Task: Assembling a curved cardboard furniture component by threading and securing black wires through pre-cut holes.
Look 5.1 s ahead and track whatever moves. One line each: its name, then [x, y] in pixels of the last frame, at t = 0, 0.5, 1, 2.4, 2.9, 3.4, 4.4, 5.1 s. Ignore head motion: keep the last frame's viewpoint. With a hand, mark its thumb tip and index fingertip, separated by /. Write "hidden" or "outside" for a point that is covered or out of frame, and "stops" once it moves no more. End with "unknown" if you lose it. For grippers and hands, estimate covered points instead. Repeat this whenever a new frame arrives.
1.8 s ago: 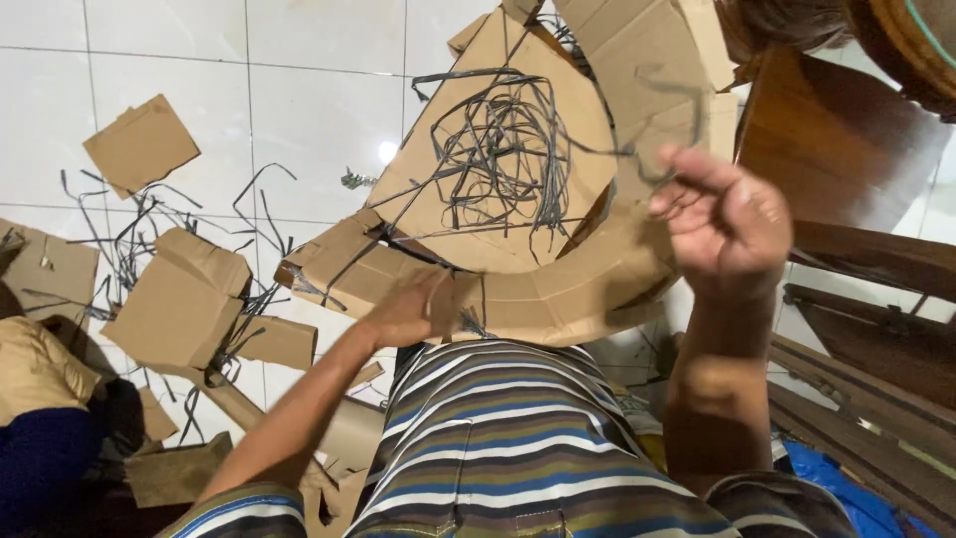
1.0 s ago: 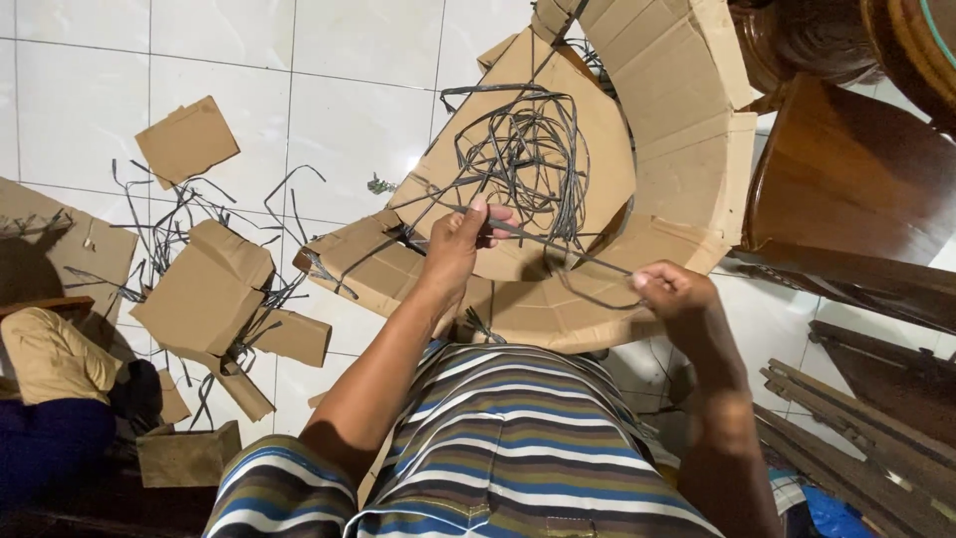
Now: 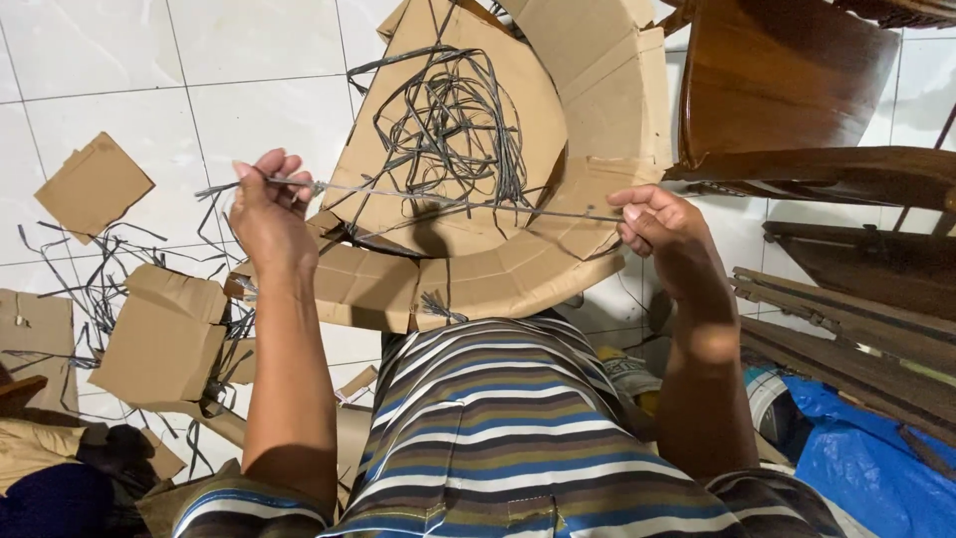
black plastic string: [463, 202] [610, 187] [578, 214] [636, 267] [591, 306] [543, 320] [579, 327] [550, 321]
left hand: [229, 166]/[272, 154] [254, 186]/[241, 191] [557, 267]/[555, 236] [457, 232]/[454, 257] [558, 316]/[550, 323] [525, 304]/[517, 314] [540, 279]/[516, 278] [531, 237]/[519, 242]
right hand: [631, 208]/[619, 199] [666, 185]/[654, 173] [609, 196]/[601, 182] [770, 275]/[766, 263] [645, 307]/[657, 292] [559, 340]/[550, 333] [588, 338]/[587, 334] [564, 306]/[559, 309]

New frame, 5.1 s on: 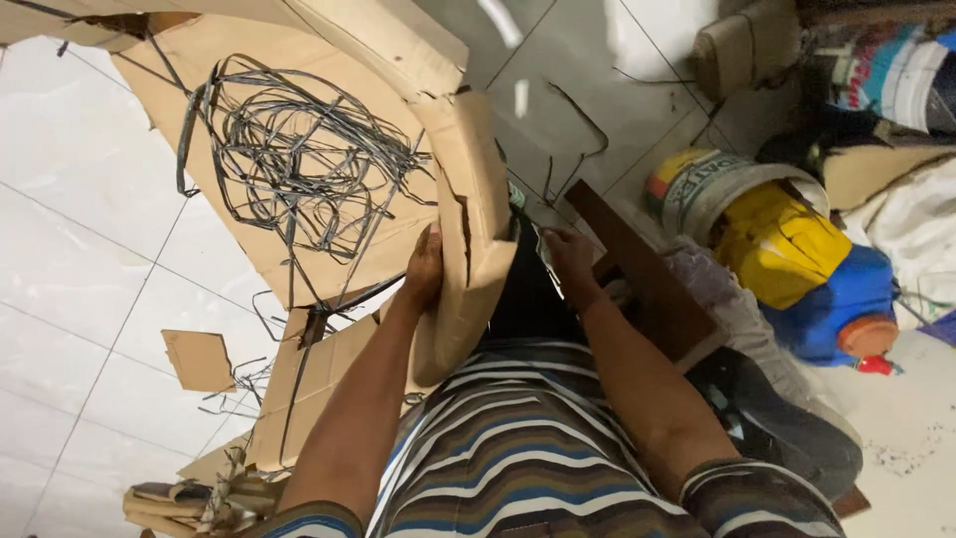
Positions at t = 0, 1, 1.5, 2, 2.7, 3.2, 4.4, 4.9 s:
black plastic string: [544, 257] [478, 222] [447, 205] [408, 216] [467, 275] [472, 312] [508, 280] [512, 273]
left hand: [435, 229]/[440, 226] [426, 211]/[433, 211] [450, 205]/[456, 207] [322, 223]/[343, 223] [468, 295]/[484, 302] [496, 312]/[510, 333] [495, 288]/[503, 298] [490, 291]/[498, 308]
right hand: [546, 233]/[546, 233] [562, 238]/[550, 236] [553, 242]/[542, 241] [578, 220]/[572, 227] [564, 291]/[565, 296] [460, 310]/[466, 304] [532, 259]/[534, 267] [529, 284]/[525, 277]

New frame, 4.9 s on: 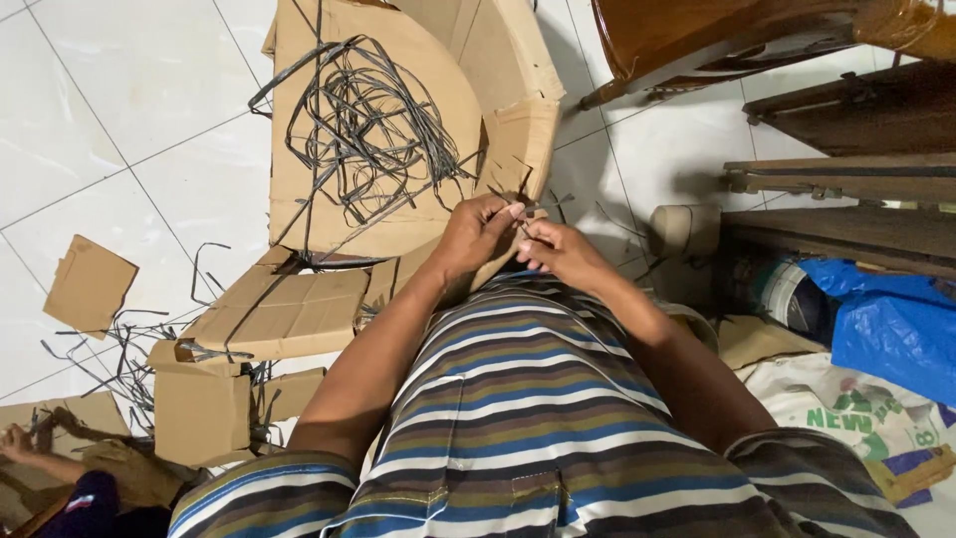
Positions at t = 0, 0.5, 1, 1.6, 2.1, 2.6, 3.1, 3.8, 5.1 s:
black plastic string: [526, 218] [523, 220] [499, 202] [491, 213] [496, 220] [505, 208] [495, 225] [511, 226] [513, 242]
left hand: [517, 208]/[513, 229] [507, 207]/[508, 228] [497, 204]/[494, 225] [485, 183]/[483, 196] [500, 241]/[495, 245] [496, 184]/[500, 200] [466, 190]/[462, 188] [494, 229]/[489, 250] [467, 193]/[477, 216]
right hand: [526, 243]/[523, 241] [538, 242]/[535, 239] [514, 208]/[505, 183] [501, 231]/[497, 227] [509, 226]/[499, 223] [513, 219]/[511, 210] [513, 227]/[510, 228] [532, 227]/[533, 232] [551, 210]/[552, 228]

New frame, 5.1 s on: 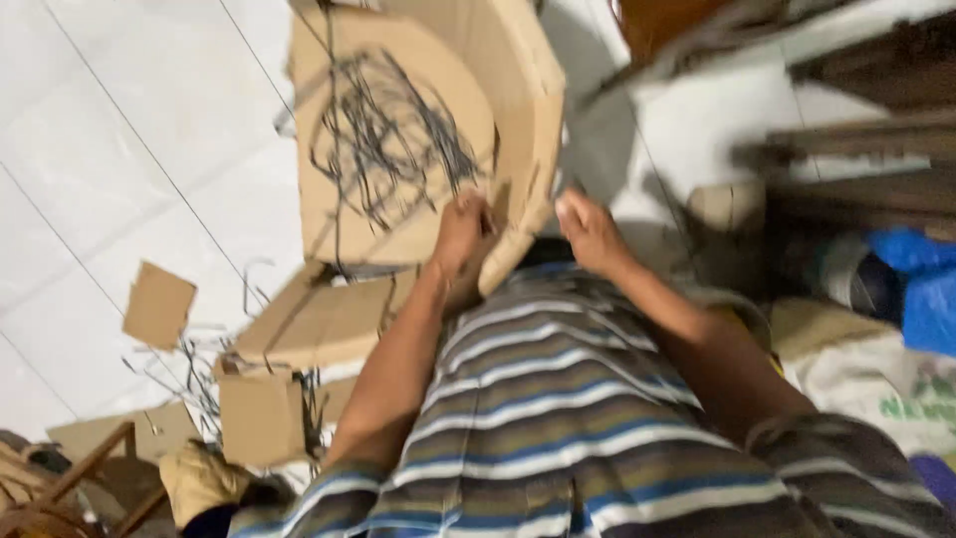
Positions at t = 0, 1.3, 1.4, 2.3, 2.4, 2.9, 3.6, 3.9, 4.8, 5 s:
black plastic string: [526, 227] [509, 210] [508, 206] [518, 198] [522, 198] [533, 204] [521, 199] [521, 191] [517, 201] [517, 198]
left hand: [476, 182]/[488, 204] [506, 210]/[507, 198] [505, 198]/[509, 201] [521, 221]/[521, 228] [522, 213]/[520, 226] [519, 201]/[520, 221] [515, 197]/[512, 206] [509, 208]/[502, 184] [509, 217]/[498, 195] [507, 217]/[502, 202]
right hand: [561, 191]/[564, 210] [515, 211]/[508, 208] [516, 210]/[509, 207] [506, 163]/[497, 160] [510, 160]/[501, 156] [558, 204]/[552, 210] [518, 218]/[526, 205] [525, 204]/[527, 204] [524, 213]/[521, 215] [526, 210]/[522, 214]

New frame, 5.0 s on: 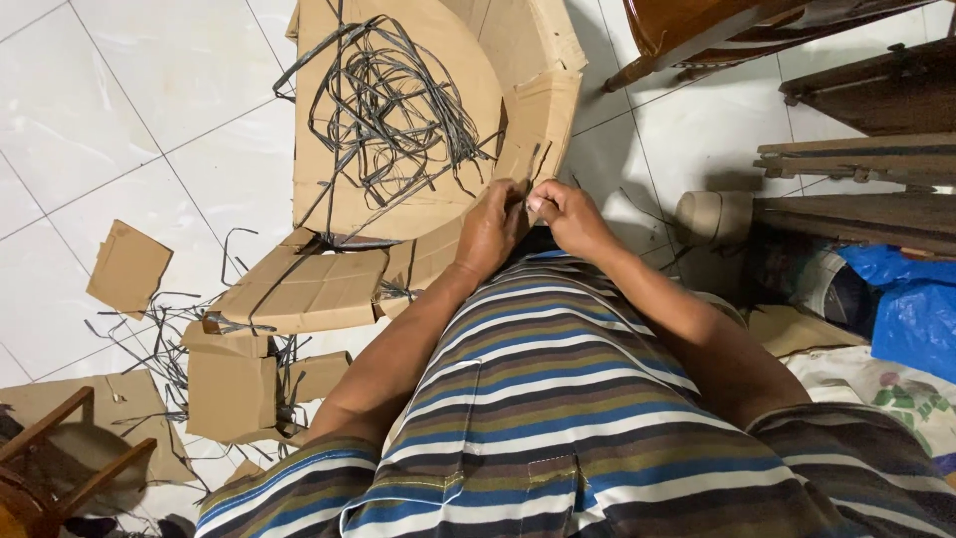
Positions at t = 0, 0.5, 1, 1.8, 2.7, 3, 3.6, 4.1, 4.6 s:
cardboard-wrapped curved chair: [448, 149] [448, 149] [448, 149] [448, 149] [435, 106] [427, 103] [419, 113] [425, 122] [425, 89]
black plastic string: [527, 188] [523, 185] [529, 206] [535, 195] [522, 209] [524, 205] [534, 195] stops
left hand: [517, 206]/[514, 190] [530, 208]/[524, 202] [510, 214]/[508, 211] [521, 209]/[521, 211] [458, 231]/[455, 232] [395, 282]/[376, 279] [268, 308]/[213, 314] [243, 290]/[217, 292] [234, 288]/[219, 290]
right hand: [534, 202]/[530, 205] [531, 203]/[529, 207] [554, 212]/[556, 213] [551, 191]/[552, 206] [556, 218]/[556, 222] [563, 208]/[561, 214] [536, 203]/[557, 200] [524, 212]/[544, 214] [531, 226]/[543, 223]

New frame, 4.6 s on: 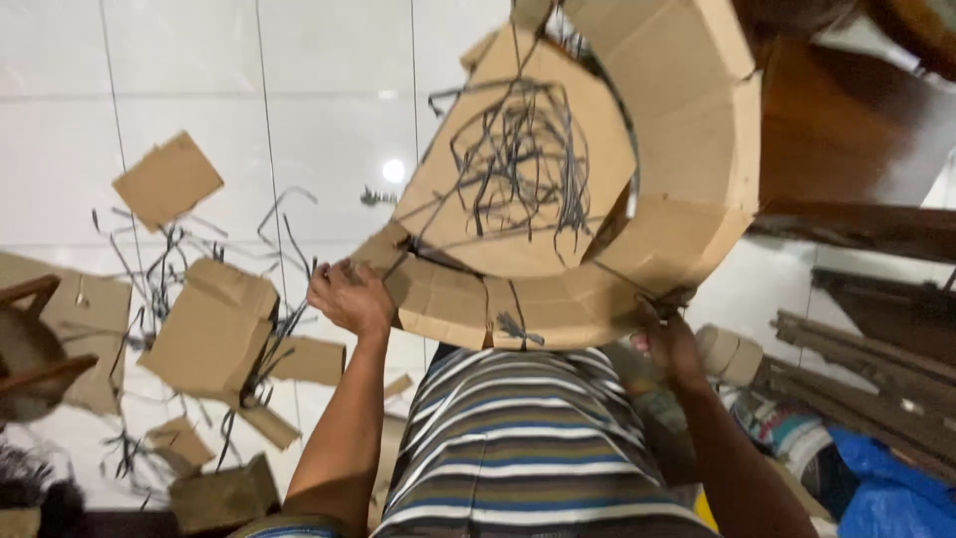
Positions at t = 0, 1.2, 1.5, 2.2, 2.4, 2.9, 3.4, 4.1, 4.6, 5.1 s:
cardboard-wrapped curved chair: [580, 176] [579, 187] [575, 179] [577, 202] stops
black plastic string: hidden [562, 126] [561, 102] [554, 237] [423, 323] [433, 326] [460, 329] [652, 286] [443, 400] [376, 391]
left hand: [361, 276]/[347, 273] [360, 276]/[355, 269] [362, 281]/[355, 273] [407, 296]/[399, 289] [411, 287]/[433, 290] [217, 266]/[257, 282] [168, 286]/[189, 290] [159, 311]/[169, 312] [430, 421]/[444, 401] [330, 355]/[370, 347]
right hand: [642, 332]/[645, 332] [563, 133]/[560, 113] [580, 116]/[572, 113] [570, 259]/[579, 242] [429, 362]/[418, 347] [570, 335]/[567, 336] [697, 325]/[688, 347] [740, 352]/[727, 361] [448, 392]/[459, 402] [393, 422]/[391, 389]

